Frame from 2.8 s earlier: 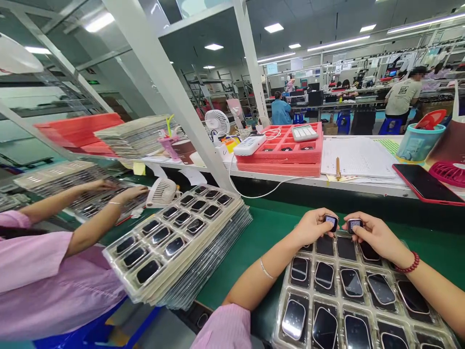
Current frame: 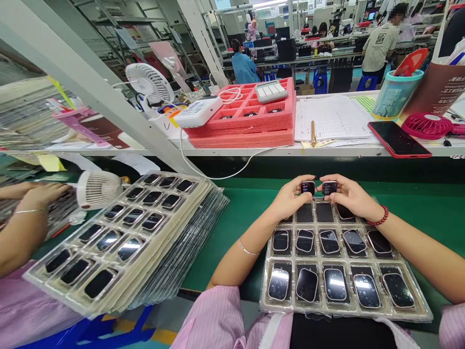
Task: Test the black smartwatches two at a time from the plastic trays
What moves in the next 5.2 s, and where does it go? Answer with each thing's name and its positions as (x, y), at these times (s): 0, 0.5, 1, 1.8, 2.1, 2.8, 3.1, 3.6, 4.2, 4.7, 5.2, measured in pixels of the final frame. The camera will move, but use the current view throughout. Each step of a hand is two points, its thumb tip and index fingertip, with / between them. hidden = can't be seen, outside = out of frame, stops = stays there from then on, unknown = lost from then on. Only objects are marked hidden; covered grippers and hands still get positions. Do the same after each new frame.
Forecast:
left hand: (313, 195)/(316, 180) (311, 195)/(318, 189) (311, 192)/(316, 187) (312, 191)/(312, 180) (312, 192)/(312, 179) (311, 192)/(312, 177) (310, 195)/(312, 177) (306, 198)/(312, 174) (313, 193)/(313, 175) (314, 193)/(313, 175) (313, 183)/(312, 186)

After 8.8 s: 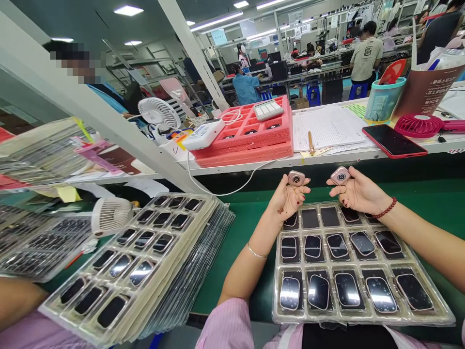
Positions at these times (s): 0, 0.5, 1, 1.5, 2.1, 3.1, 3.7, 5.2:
black smartwatch: (296, 178) (312, 193) (313, 195) (313, 196) (311, 197) (309, 194) (315, 251) hidden
black smartwatch: (340, 176) (333, 192) (334, 195) (333, 196) (332, 196) (333, 193) (340, 210) hidden
left hand: (287, 173)/(308, 181) (318, 200)/(315, 182) (318, 200)/(318, 188) (319, 200)/(319, 189) (318, 198)/(317, 191) (315, 210)/(319, 188) (300, 283)/(334, 229) unknown
right hand: (346, 168)/(328, 184) (328, 202)/(322, 188) (328, 202)/(323, 194) (329, 202)/(323, 195) (330, 202)/(323, 195) (331, 202)/(324, 192) (347, 207)/(331, 199) unknown

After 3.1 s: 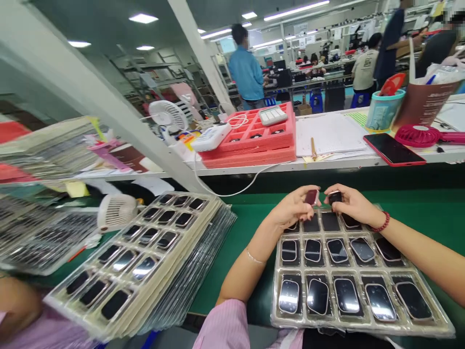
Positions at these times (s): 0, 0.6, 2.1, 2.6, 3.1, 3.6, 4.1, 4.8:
black smartwatch: (311, 198) (316, 251) hidden (308, 204) (314, 199) (311, 199) (317, 197) (318, 199)
black smartwatch: (335, 198) (342, 213) hidden (362, 189) (334, 195) (334, 197) (329, 196) (328, 198)
left hand: (317, 213)/(321, 192) (302, 279)/(334, 230) unknown
right hand: (332, 207)/(326, 197) (348, 211)/(333, 203) unknown

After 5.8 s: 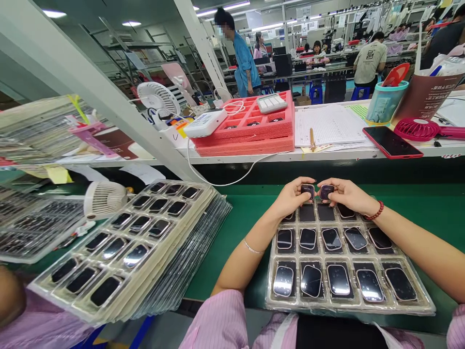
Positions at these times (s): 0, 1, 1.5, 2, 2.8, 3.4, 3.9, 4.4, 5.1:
black smartwatch: (307, 191) (307, 211) stops
black smartwatch: (327, 192) (325, 203) (325, 208) stops
black smartwatch: (346, 210) (351, 211) (333, 181) (336, 181) stops
black smartwatch: hidden (365, 210) (355, 186) (350, 184) (355, 182) stops
left hand: (315, 196)/(315, 182) (356, 216)/(351, 207) (336, 181)/(340, 172) (347, 183)/(339, 173) (334, 189)/(342, 178) (344, 187)/(344, 178) stops
right hand: (325, 198)/(317, 187) (371, 212)/(368, 208) (352, 183)/(351, 181) (358, 184)/(350, 178) (356, 189)/(349, 176) (357, 186)/(350, 179) (353, 187)/(347, 182) stops

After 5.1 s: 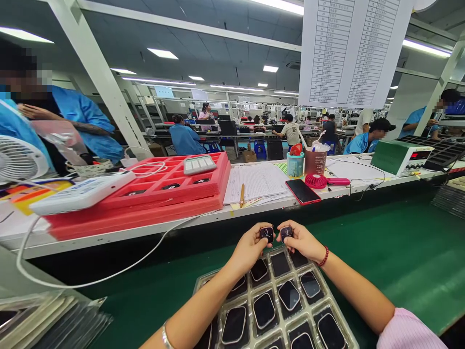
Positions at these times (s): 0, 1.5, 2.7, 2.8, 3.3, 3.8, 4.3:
left hand: (272, 239)/(273, 228) (271, 233)/(270, 223) (267, 247)/(273, 226) (268, 245)/(273, 226) (272, 237)/(275, 233) stops

